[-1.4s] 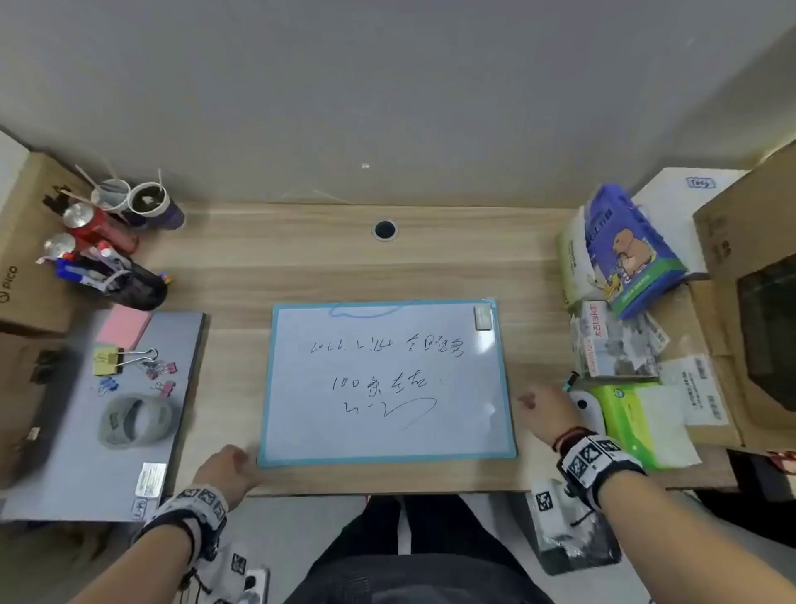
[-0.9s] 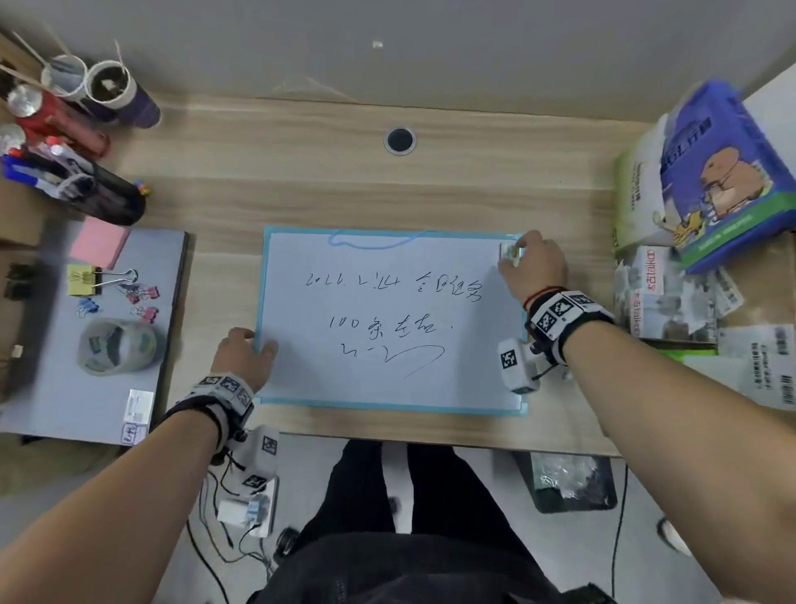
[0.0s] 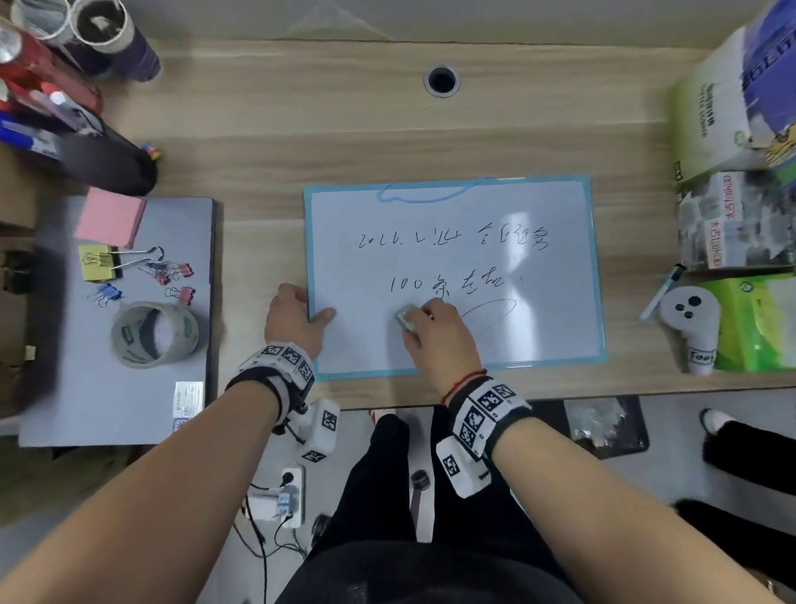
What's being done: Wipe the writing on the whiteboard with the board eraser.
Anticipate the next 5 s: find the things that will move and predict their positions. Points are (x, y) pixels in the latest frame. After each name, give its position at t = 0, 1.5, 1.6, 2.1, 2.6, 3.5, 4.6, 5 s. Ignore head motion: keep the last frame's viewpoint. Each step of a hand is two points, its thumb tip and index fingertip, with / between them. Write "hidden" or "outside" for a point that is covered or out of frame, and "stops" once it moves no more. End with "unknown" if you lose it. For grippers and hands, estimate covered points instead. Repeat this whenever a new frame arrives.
small green board eraser: (408, 318) (493, 281) (477, 276) (494, 256) (525, 252) (455, 297) (373, 253) (365, 233)
right hand: (410, 337)/(413, 325) (492, 295)/(491, 299) (472, 295)/(471, 299) (495, 274)/(492, 277) (520, 266)/(520, 273) (457, 307)/(460, 306) (378, 258)/(392, 261) (376, 246)/(373, 242)

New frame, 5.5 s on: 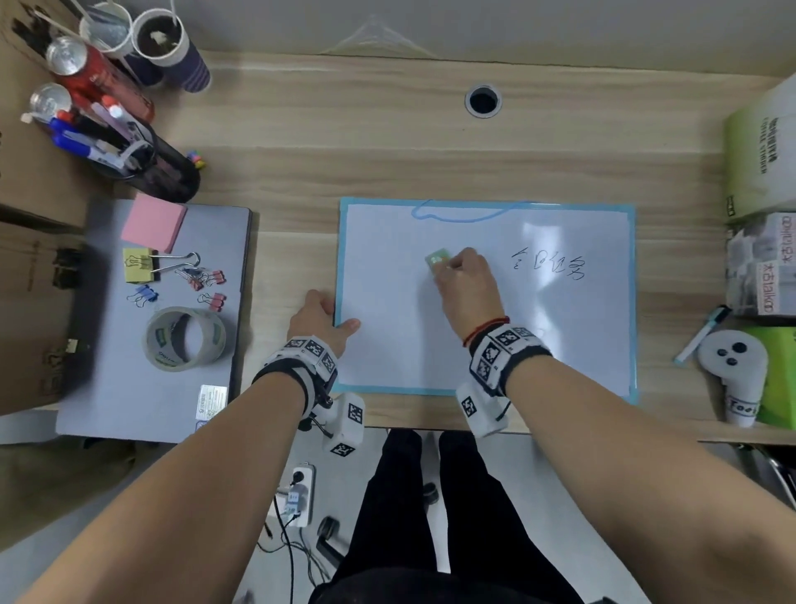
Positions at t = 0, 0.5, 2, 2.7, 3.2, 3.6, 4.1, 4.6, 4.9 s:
blue-framed whiteboard: (488, 300) (488, 300) (488, 300) (488, 300) (488, 300) (488, 300) (487, 301) (520, 270) (537, 263)
small green board eraser: (438, 260) (480, 265) (483, 262) (559, 250) (522, 270) (515, 290) (638, 271) (629, 237) (687, 223)
left hand: (355, 320)/(329, 312) (442, 330)/(385, 270) (445, 333)/(388, 266) (445, 334)/(387, 266) (445, 334)/(387, 264) (447, 333)/(386, 268) (393, 290)/(337, 289) (440, 230)/(361, 239) (441, 217)/(378, 230)
right hand: (441, 269)/(448, 274) (481, 278)/(484, 281) (488, 273)/(492, 277) (562, 259)/(566, 266) (524, 279)/(532, 287) (520, 310)/(523, 297) (625, 277)/(632, 276) (620, 237)/(621, 244) (681, 226)/(685, 235)

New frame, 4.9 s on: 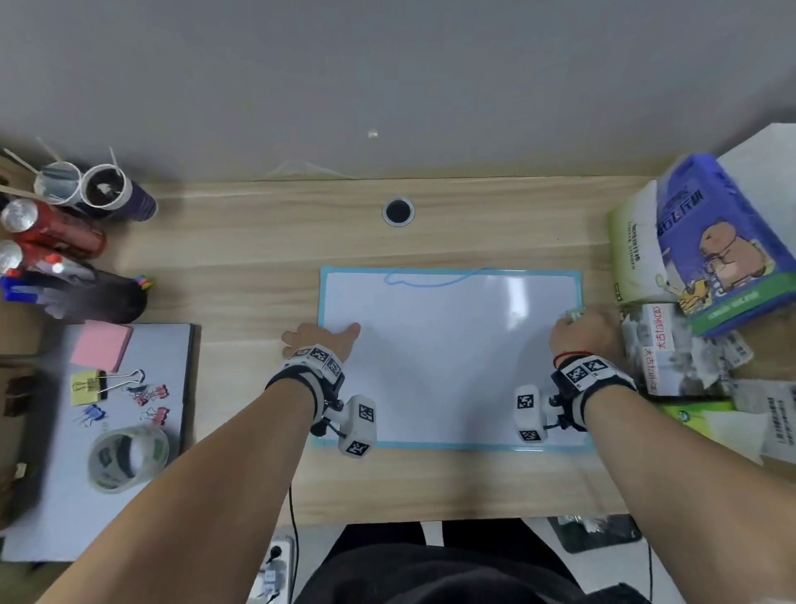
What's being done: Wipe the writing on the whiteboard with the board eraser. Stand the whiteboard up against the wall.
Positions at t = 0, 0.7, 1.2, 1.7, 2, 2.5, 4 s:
blue-framed whiteboard: (451, 356) (438, 206) (446, 129) (442, 119) (441, 123) (441, 126) (448, 137)
small green board eraser: (575, 315) (602, 147) (642, 92) (629, 86) (620, 120) (585, 142) (554, 208)
left hand: (359, 325)/(307, 337) (334, 180)/(271, 202) (342, 108)/(280, 113) (342, 93)/(261, 105) (345, 116)/(257, 125) (312, 104)/(289, 128) (350, 203)/(309, 207)
right hand: (569, 319)/(575, 325) (595, 148)/(592, 152) (631, 94)/(657, 67) (618, 89)/(646, 64) (610, 121)/(636, 100) (572, 146)/(594, 129) (548, 210)/(564, 202)

